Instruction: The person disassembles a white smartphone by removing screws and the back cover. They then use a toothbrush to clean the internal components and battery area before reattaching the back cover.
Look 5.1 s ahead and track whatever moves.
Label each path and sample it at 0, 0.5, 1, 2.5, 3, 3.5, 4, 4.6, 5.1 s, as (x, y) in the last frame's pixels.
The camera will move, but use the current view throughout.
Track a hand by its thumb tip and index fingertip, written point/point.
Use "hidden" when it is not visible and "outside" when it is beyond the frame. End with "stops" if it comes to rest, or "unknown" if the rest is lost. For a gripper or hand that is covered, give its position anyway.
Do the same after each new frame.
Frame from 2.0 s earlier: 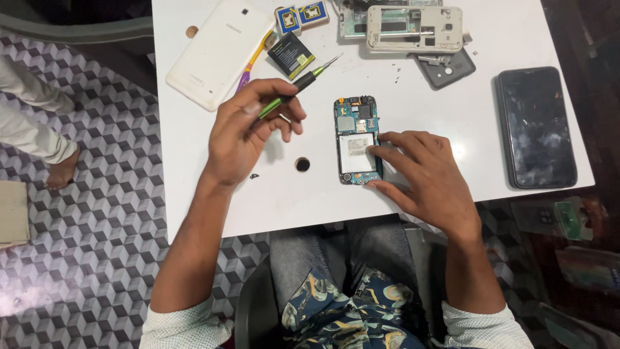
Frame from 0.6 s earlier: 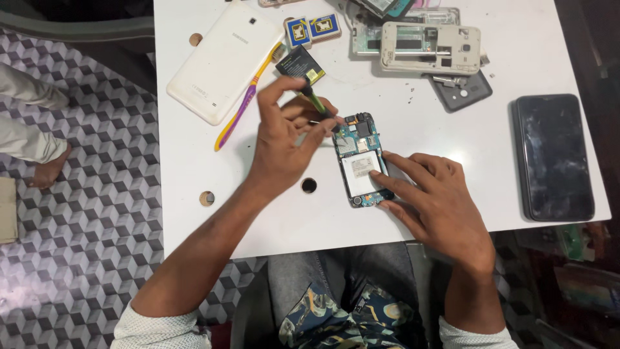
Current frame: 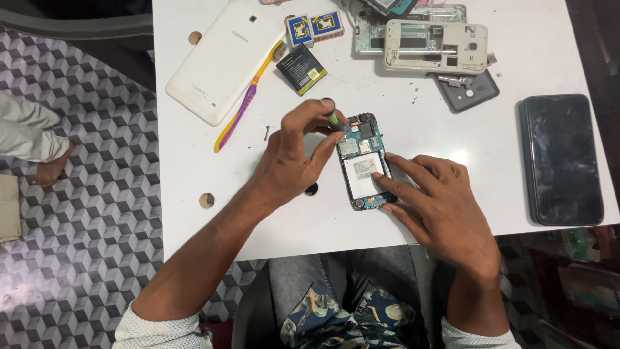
green and black screwdriver: (334, 118) (336, 119) (334, 120) (342, 127) (332, 127) (337, 131) (305, 105) (313, 110) (314, 111)
left hand: (340, 138)/(324, 107) (338, 138)/(323, 105) (336, 138)/(323, 100) (344, 151)/(331, 114) (337, 147)/(324, 104) (340, 152)/(331, 110) (315, 122)/(288, 86) (319, 127)/(298, 89) (320, 129)/(300, 91)

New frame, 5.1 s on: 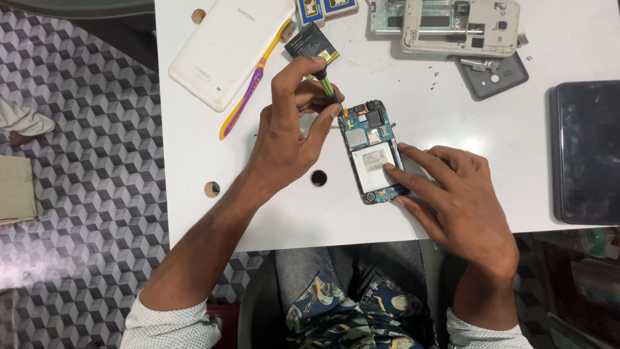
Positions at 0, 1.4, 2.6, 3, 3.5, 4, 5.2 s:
green and black screwdriver: (328, 89) (320, 82) (321, 85) (309, 75) (336, 109) (332, 104) (342, 114)
opened smartphone with exposed blue circuit board: hidden (374, 153) (374, 152) (373, 152) (376, 151) (381, 147) (396, 142)
left hand: (335, 109)/(314, 65) (326, 96)/(299, 55) (327, 99)/(301, 63) (319, 94)/(282, 51) (347, 127)/(335, 105) (351, 117)/(349, 104) (362, 121)/(364, 101)

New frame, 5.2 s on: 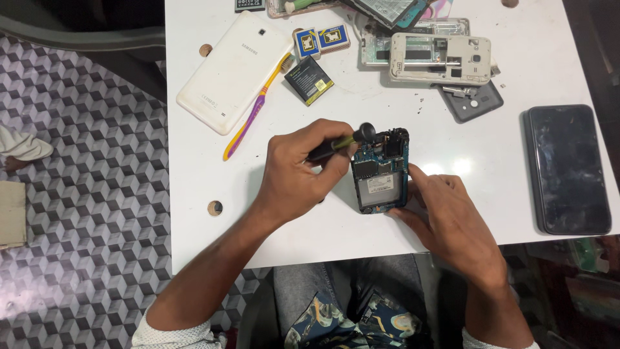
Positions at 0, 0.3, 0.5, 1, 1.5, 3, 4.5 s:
green and black screwdriver: (331, 147) (337, 152) (338, 151) (333, 135) (330, 134) (335, 132) (330, 127)
left hand: (349, 152)/(350, 136) (351, 155)/(351, 138) (350, 154)/(349, 139) (351, 145)/(351, 138) (348, 139)/(355, 129) (350, 140)/(352, 128) (343, 137)/(355, 133)

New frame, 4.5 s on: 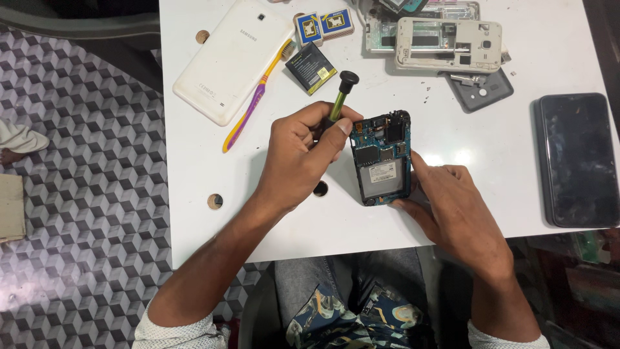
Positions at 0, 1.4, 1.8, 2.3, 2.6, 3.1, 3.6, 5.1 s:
green and black screwdriver: (333, 115) (334, 118) (331, 119) (311, 111) (289, 100) (275, 101) (300, 131) (305, 131)
opened smartphone with exposed blue circuit board: (381, 158) (375, 163) (365, 169) (348, 161) (348, 157) (354, 152) (357, 157) (356, 159)
left hand: (347, 126)/(359, 122) (347, 133)/(349, 118) (341, 133)/(345, 119) (324, 123)/(323, 113) (297, 110)/(300, 91) (295, 115)/(251, 83) (316, 138)/(269, 127) (320, 139)/(285, 116)
right hand: (398, 207)/(409, 150) (388, 224)/(405, 150) (389, 166)/(397, 125) (361, 147)/(349, 130) (357, 153)/(350, 123) (359, 150)/(357, 120) (362, 151)/(358, 130) (360, 152)/(355, 130)

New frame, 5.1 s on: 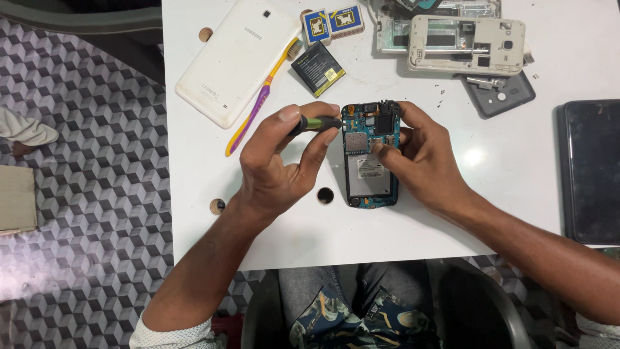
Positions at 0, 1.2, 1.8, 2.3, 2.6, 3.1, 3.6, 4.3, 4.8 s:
left hand: (333, 133)/(297, 108) (335, 135)/(300, 116) (337, 134)/(303, 112) (337, 133)/(305, 107) (336, 133)/(304, 107) (342, 135)/(313, 105) (336, 129)/(304, 103) (335, 130)/(304, 103) (340, 135)/(307, 112)

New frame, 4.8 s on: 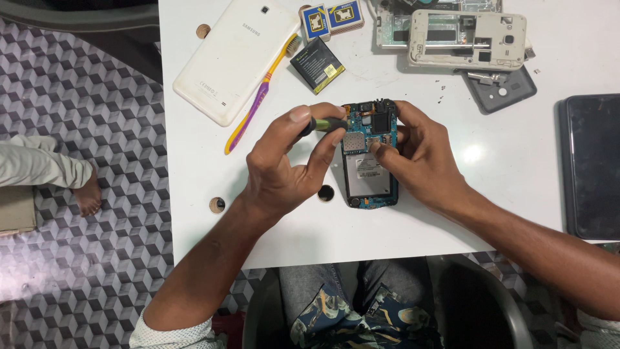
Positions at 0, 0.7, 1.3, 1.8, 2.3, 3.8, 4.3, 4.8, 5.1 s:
green and black screwdriver: (325, 125) (323, 123) (329, 128) (328, 130) (323, 127) (328, 134) (310, 119) (313, 128) (310, 125)
left hand: (340, 134)/(306, 111) (339, 133)/(306, 112) (342, 138)/(311, 112) (342, 138)/(312, 117) (342, 137)/(306, 114) (345, 141)/(305, 130) (330, 125)/(281, 108) (334, 130)/(294, 112) (332, 127)/(291, 120)

